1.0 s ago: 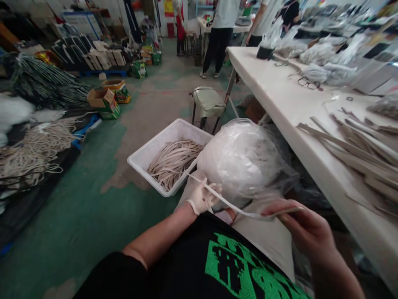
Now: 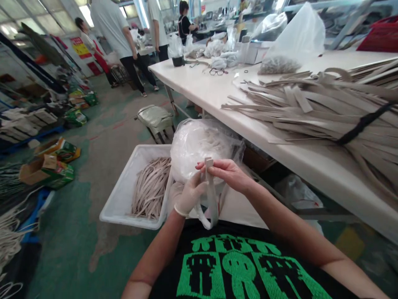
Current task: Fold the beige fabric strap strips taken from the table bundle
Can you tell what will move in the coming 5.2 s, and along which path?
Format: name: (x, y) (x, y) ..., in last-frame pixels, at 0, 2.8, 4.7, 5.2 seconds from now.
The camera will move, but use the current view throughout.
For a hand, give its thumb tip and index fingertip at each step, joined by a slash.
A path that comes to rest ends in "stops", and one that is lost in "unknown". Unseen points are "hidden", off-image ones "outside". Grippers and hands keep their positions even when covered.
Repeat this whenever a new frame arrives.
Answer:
right hand: (208, 168)/(201, 173) (349, 87)/(350, 91) (317, 113)/(307, 120) (310, 119)/(308, 122)

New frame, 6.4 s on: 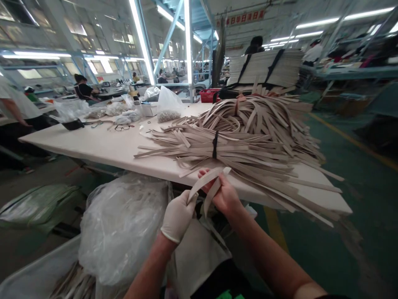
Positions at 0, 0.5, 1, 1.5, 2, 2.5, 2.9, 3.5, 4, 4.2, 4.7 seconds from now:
small bunch of beige fabric straps: (208, 178) (274, 192) (196, 222) (156, 280) (170, 262) (172, 268) (173, 261) (145, 247) (140, 247) (140, 242) (136, 224)
left hand: (197, 195)/(198, 201) (212, 247)/(219, 228) (188, 272)/(185, 238) (136, 279)/(147, 265) (164, 267)/(168, 260) (168, 268)/(166, 277) (160, 269)/(162, 278) (137, 270)/(142, 267) (137, 271)/(143, 265) (146, 267)/(152, 262) (158, 284)/(161, 276)

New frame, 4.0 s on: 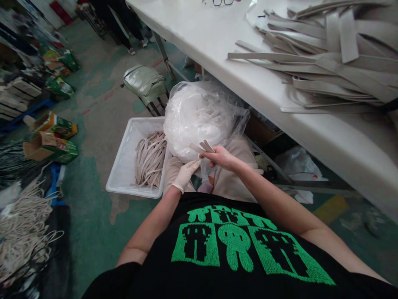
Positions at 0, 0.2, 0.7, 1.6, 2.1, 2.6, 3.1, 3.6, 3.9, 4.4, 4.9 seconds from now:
small bunch of beige fabric straps: (206, 149) (208, 146) (210, 131) (219, 117) (223, 153) (203, 180) (190, 178) (194, 174) (200, 170) (191, 169) (203, 167)
clear plastic sleeve: (205, 165) (208, 167) (209, 162) (202, 169) (177, 188) (153, 205) (163, 184) (162, 175) stops
left hand: (201, 162)/(203, 161) (209, 164)/(211, 164) (216, 180)/(215, 176) (201, 172)/(202, 175) unknown
right hand: (201, 154)/(200, 159) (203, 149)/(203, 154) (204, 133)/(204, 139) (211, 120)/(212, 125) (213, 157)/(215, 164) (200, 186)/(206, 195) (191, 181)/(197, 186) (193, 181)/(186, 175) (196, 175)/(188, 168) (195, 174)/(188, 165) (195, 173)/(187, 164)

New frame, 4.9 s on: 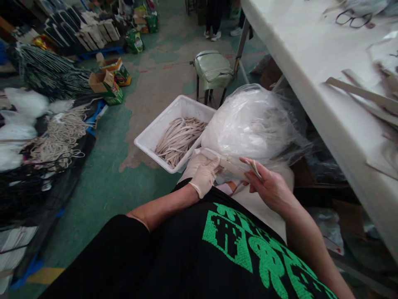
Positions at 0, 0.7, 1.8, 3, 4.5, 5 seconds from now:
small bunch of beige fabric straps: (250, 169) (257, 172) (256, 184) (286, 156) (287, 186) (289, 179)
beige fabric strap: (231, 165) (236, 167) (226, 170) (253, 179) (178, 87) hidden
clear plastic sleeve: (208, 154) (212, 154) (213, 161) (237, 197) (178, 90) hidden
left hand: (226, 159)/(227, 160) (232, 161)/(232, 161) (236, 172)/(243, 177) (265, 178)/(263, 176) (180, 112)/(174, 100) (275, 190)/(276, 188)
right hand: (240, 170)/(233, 158) (247, 174)/(239, 161) (245, 181)/(237, 179) (276, 156)/(259, 154) (278, 176)/(265, 175) (277, 172)/(256, 167)

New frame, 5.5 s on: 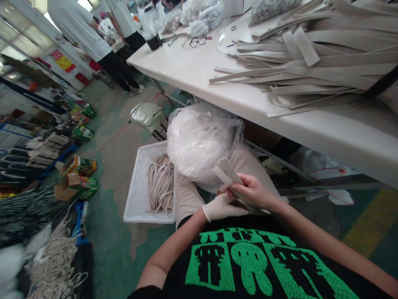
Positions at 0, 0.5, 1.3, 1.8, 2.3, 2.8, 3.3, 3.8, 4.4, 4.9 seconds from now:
small bunch of beige fabric straps: (229, 174) (244, 160) (210, 168) (213, 167) (212, 148) (208, 147) (209, 183) (201, 198) (201, 185) (200, 181)
clear plastic sleeve: hidden hidden hidden (212, 192) (211, 188) (211, 184) (106, 224) (167, 196) (175, 195) (183, 194)
left hand: (242, 202)/(244, 196) (194, 147)/(196, 147) (198, 185)/(198, 182) (185, 169)/(183, 162) (210, 187)/(212, 183) (215, 193)/(215, 194) (130, 188)/(136, 184) (176, 191)/(177, 189) (182, 188)/(184, 185) (192, 189)/(195, 187)
right hand: (229, 185)/(228, 189) (241, 161)/(238, 167) (206, 180)/(202, 176) (204, 183)/(208, 181) (204, 162)/(205, 161) (201, 158)/(201, 159) (207, 192)/(209, 199) (200, 210)/(206, 218) (194, 196)/(198, 201) (194, 192)/(198, 195)

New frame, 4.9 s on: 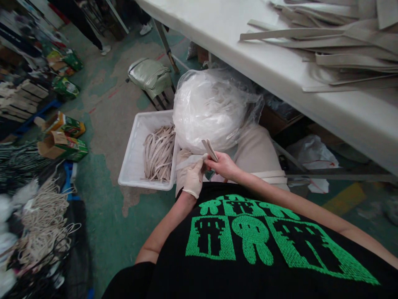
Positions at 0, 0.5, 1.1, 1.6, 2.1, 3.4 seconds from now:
small bunch of beige fabric straps: (211, 151) (213, 160) (204, 160) (201, 160) (216, 162) (217, 163)
clear plastic sleeve: (192, 161) (187, 158) (185, 159) (175, 156) (174, 162) hidden
left hand: (202, 158)/(204, 156) (192, 155)/(194, 157) (201, 158)/(199, 157) (192, 158)/(192, 156) (193, 159)/(196, 158) unknown
right hand: (203, 161)/(207, 164) (212, 164)/(214, 178) (204, 167)/(207, 176) (208, 165)/(199, 157) (214, 163)/(207, 153) (220, 166)/(212, 155)

